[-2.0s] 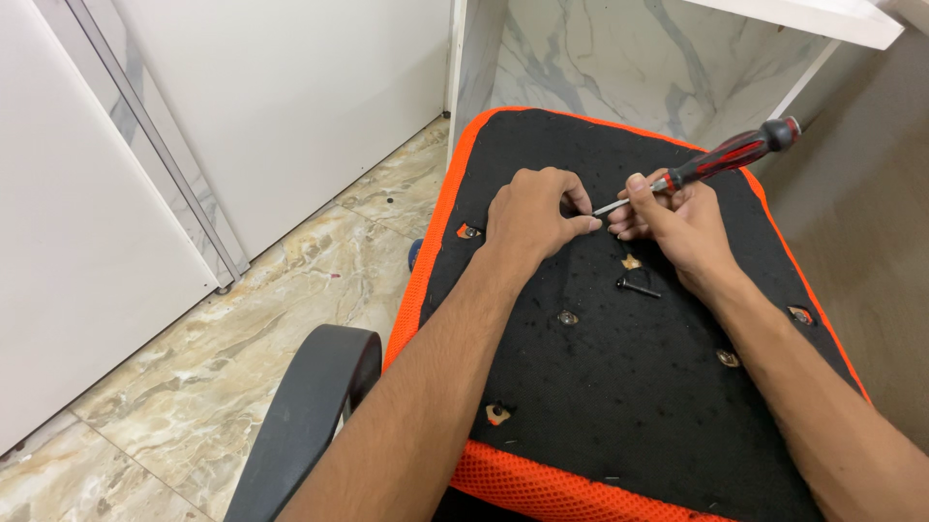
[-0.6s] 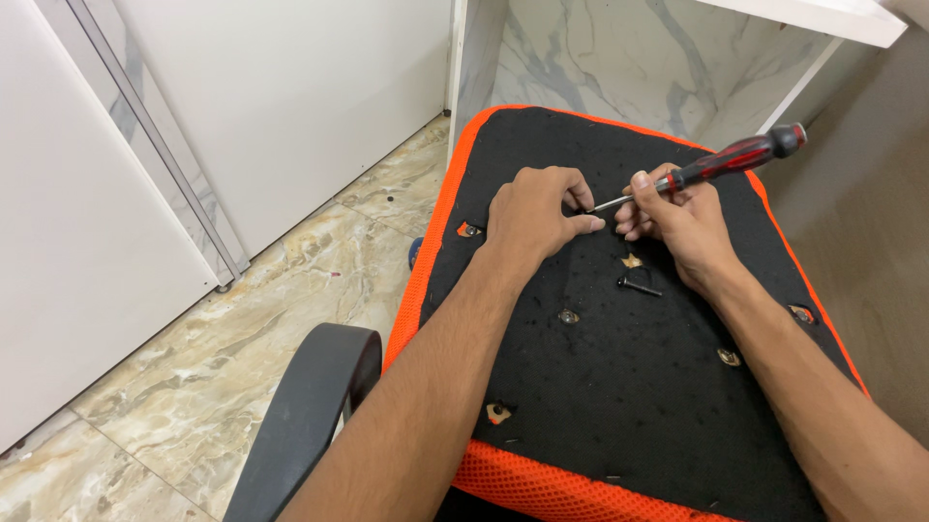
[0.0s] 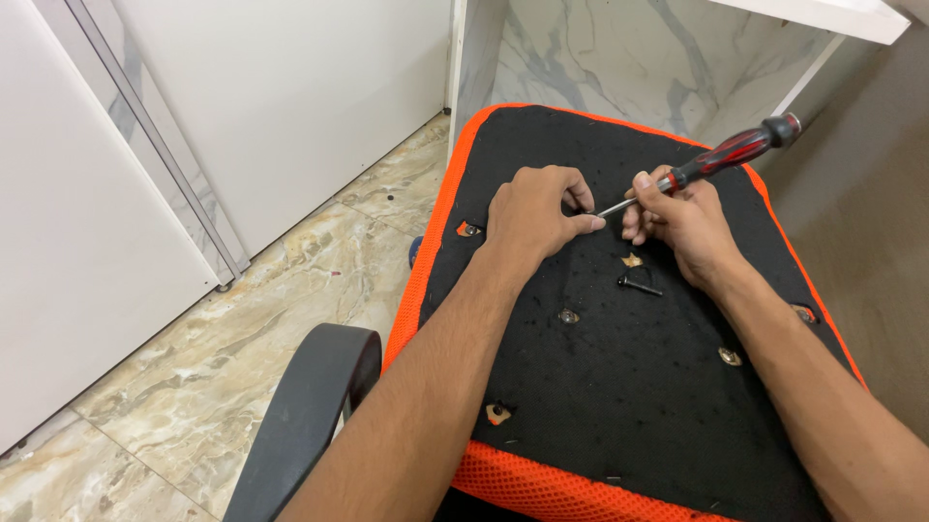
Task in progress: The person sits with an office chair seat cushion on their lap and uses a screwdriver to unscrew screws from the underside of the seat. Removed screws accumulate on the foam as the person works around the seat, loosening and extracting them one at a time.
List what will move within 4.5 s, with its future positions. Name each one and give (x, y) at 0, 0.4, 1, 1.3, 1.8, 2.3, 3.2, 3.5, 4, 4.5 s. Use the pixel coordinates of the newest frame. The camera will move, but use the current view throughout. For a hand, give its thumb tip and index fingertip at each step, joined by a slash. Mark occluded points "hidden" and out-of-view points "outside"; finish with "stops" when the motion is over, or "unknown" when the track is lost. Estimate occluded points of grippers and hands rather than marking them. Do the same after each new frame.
left hand: (600, 228)/(584, 212) (599, 226)/(583, 210) (599, 226)/(585, 211) (599, 226)/(585, 211) (601, 227)/(585, 205) (600, 226)/(584, 208) (600, 224)/(584, 215) (601, 227)/(583, 190) stops

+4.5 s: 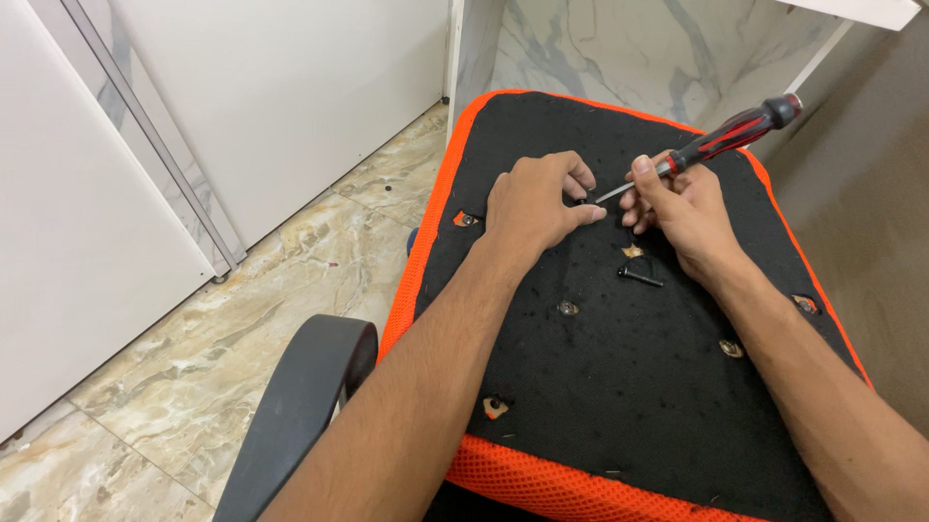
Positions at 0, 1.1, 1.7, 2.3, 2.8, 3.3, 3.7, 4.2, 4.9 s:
red and black screwdriver: (698, 151) (697, 153) (696, 151) (692, 155) (694, 155) (678, 156) (682, 155) (690, 155) (692, 158)
left hand: (599, 217)/(583, 189) (600, 216)/(586, 189) (599, 216)/(585, 192) (597, 221)/(584, 195) (598, 219)/(585, 197) (596, 217)/(587, 205) (600, 215)/(584, 205) (586, 210)/(562, 198) (608, 225)/(575, 210)
right hand: (640, 159)/(634, 181) (643, 160)/(636, 181) (639, 161)/(634, 184) (638, 162)/(632, 186) (636, 163)/(633, 184) (625, 169)/(624, 209) (626, 172)/(623, 191) (632, 168)/(626, 185) (633, 169)/(627, 184)

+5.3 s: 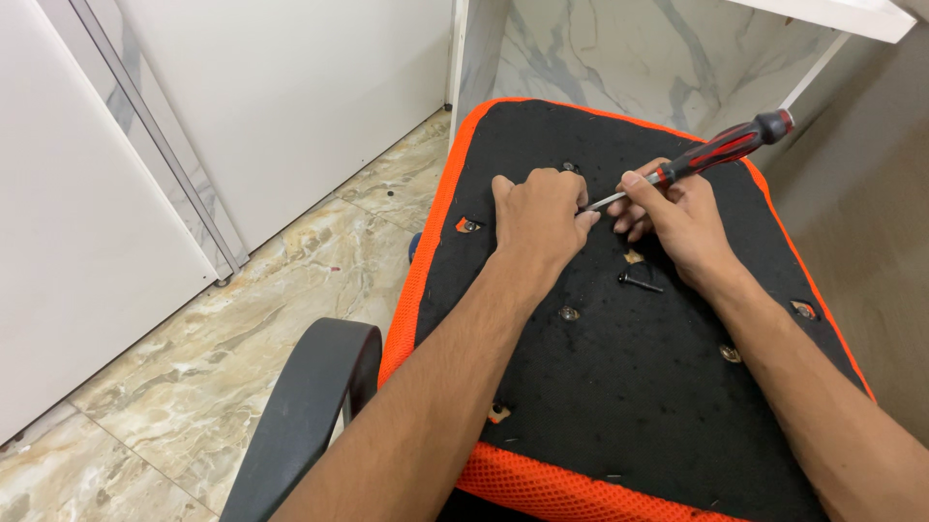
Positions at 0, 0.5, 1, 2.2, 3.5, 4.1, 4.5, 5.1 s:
red and black screwdriver: (690, 162) (691, 162) (691, 161) (676, 163) (684, 159) (678, 162) stops
left hand: (592, 220)/(578, 209) (577, 224)/(576, 210) (588, 217)/(577, 207) (600, 232)/(581, 211) (585, 220)/(578, 205) (585, 220)/(576, 212) (590, 233)/(579, 211) (592, 244)/(583, 219)
right hand: (629, 175)/(625, 191) (631, 172)/(627, 190) (630, 171)/(629, 189) (622, 179)/(617, 196) (623, 174)/(624, 187) (620, 178)/(619, 199) (615, 180)/(611, 212) (626, 181)/(621, 204)

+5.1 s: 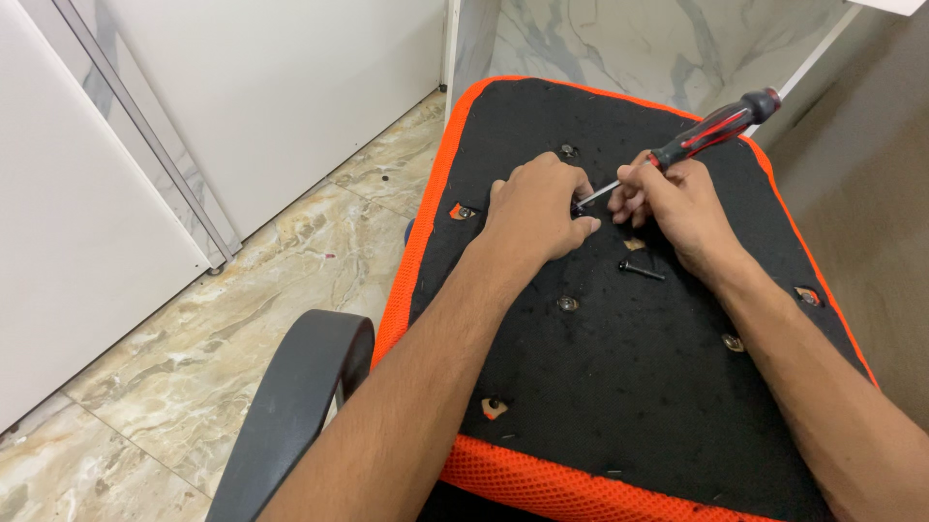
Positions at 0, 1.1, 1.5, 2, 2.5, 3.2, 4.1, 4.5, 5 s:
red and black screwdriver: (678, 149) (676, 143) (681, 140) (680, 143) (680, 142) (669, 147) (673, 143) (670, 146) (658, 148)

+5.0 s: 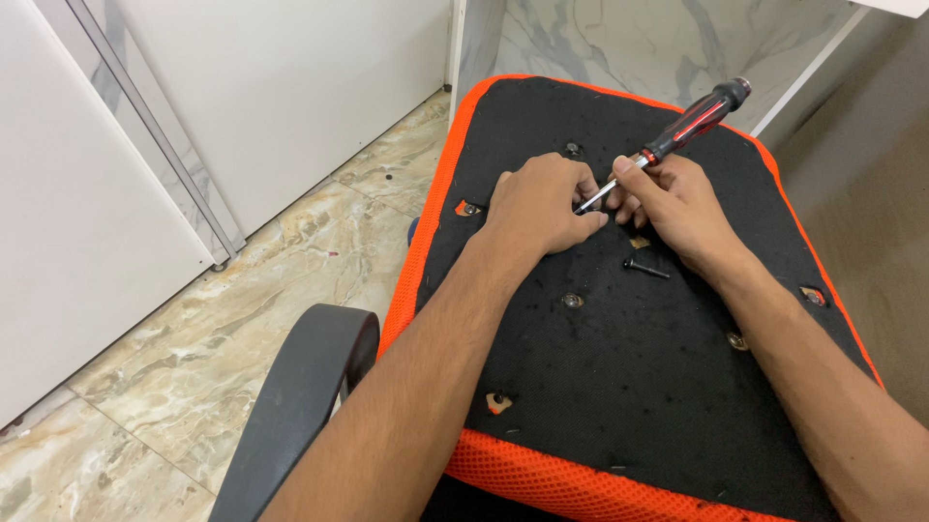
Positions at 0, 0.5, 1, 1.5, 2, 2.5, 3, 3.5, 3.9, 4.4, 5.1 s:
red and black screwdriver: (663, 144) (659, 143) (681, 135) (682, 136) (678, 140) (680, 137) (673, 141) (665, 142) (651, 147) (645, 149) (600, 177)
small black screw: (578, 210) (579, 209) (583, 206) (586, 204) (585, 209) (582, 205) (582, 208) (583, 209) (581, 211) (579, 215) (554, 238)
left hand: (598, 224)/(585, 204) (602, 227)/(587, 204) (602, 227)/(586, 203) (601, 227)/(585, 204) (601, 226)/(584, 204) (601, 224)/(584, 202) (601, 224)/(584, 203) (601, 226)/(585, 203) (605, 228)/(589, 205) (602, 232)/(588, 207) (578, 247)/(575, 243)
right hand: (621, 162)/(616, 190) (618, 165)/(614, 193) (632, 157)/(626, 179) (630, 159)/(625, 177) (628, 159)/(626, 178) (629, 156)/(625, 178) (626, 158)/(623, 180) (621, 163)/(620, 190) (611, 160)/(614, 199) (609, 163)/(609, 203) (591, 166)/(604, 141)

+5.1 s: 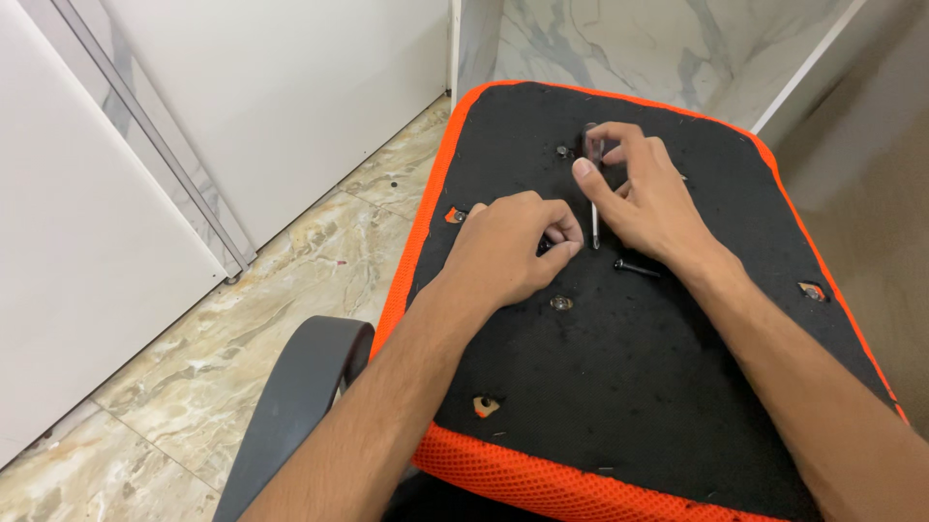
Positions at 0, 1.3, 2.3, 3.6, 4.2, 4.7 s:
red and black screwdriver: (594, 181) (697, 168) (810, 265) (738, 229) (696, 214) (607, 185)
orange and black seat cushion: (624, 300) (624, 300) (625, 288) (620, 275) (610, 278) (612, 280)
small black screw: (547, 244) hidden (478, 273) (495, 300) (494, 328) (498, 327)
left hand: (572, 252)/(568, 248) (529, 307)/(527, 297) (503, 289)/(477, 274) (491, 313)/(486, 299) (497, 350)/(488, 332) (513, 359)/(492, 335)
right hand: (584, 170)/(597, 145) (692, 158)/(665, 157) (784, 235)/(783, 246) (783, 185)/(728, 207) (728, 197)/(684, 183) (609, 178)/(596, 152)

